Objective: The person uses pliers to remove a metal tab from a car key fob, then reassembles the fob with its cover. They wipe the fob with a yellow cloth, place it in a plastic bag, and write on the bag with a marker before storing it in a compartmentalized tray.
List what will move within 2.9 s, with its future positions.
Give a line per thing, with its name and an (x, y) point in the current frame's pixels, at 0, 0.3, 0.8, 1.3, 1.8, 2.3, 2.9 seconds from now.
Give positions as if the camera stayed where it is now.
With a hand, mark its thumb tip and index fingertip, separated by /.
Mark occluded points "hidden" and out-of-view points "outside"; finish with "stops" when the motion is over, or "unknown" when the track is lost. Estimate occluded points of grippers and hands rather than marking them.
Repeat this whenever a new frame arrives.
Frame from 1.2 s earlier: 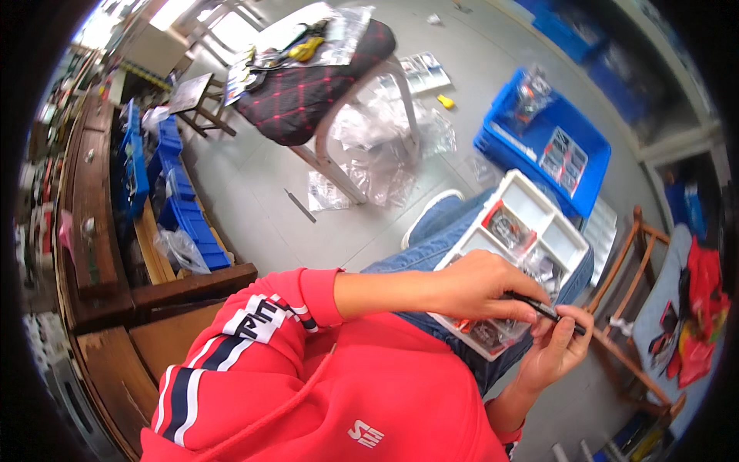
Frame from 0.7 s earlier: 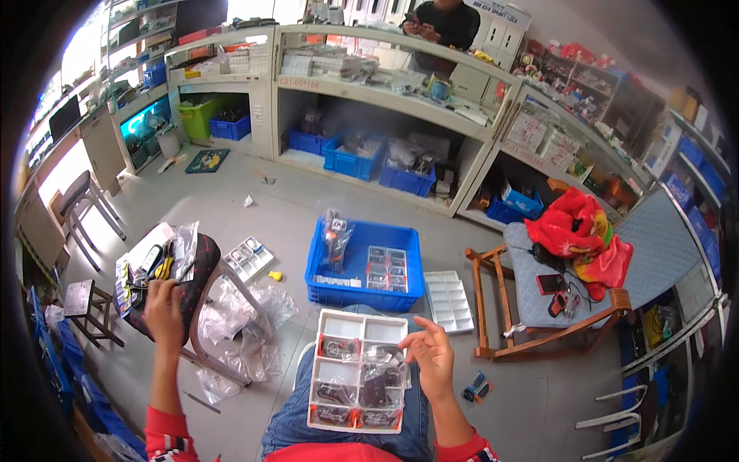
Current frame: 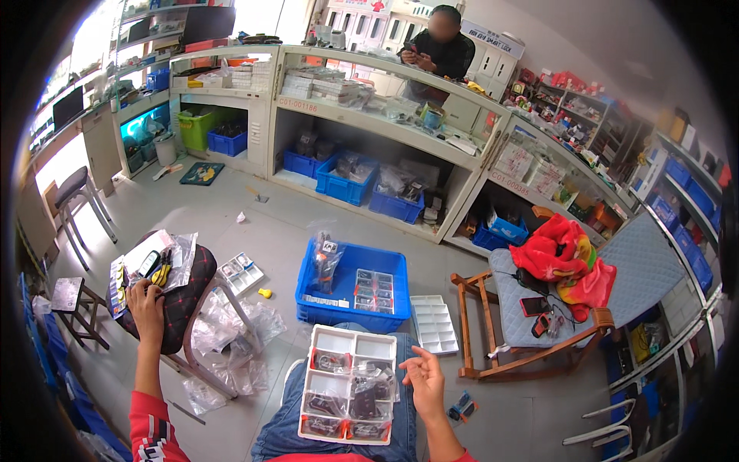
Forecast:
black key fob in clear plastic bag: (366, 400) (366, 400) (366, 400) (366, 400) (372, 399) (379, 391) (378, 368)
left hand: (159, 299)/(155, 291) (160, 301)/(154, 287) (277, 351)/(279, 339) (345, 366)/(341, 361) (359, 364)/(358, 373) (364, 383)/(371, 381) (368, 370)/(369, 358)
right hand: (410, 363)/(413, 349) (411, 363)/(413, 350) (413, 364)/(415, 355) (403, 375)/(402, 365) (374, 408)/(374, 390) (381, 396)/(386, 380) (392, 374)/(402, 362)

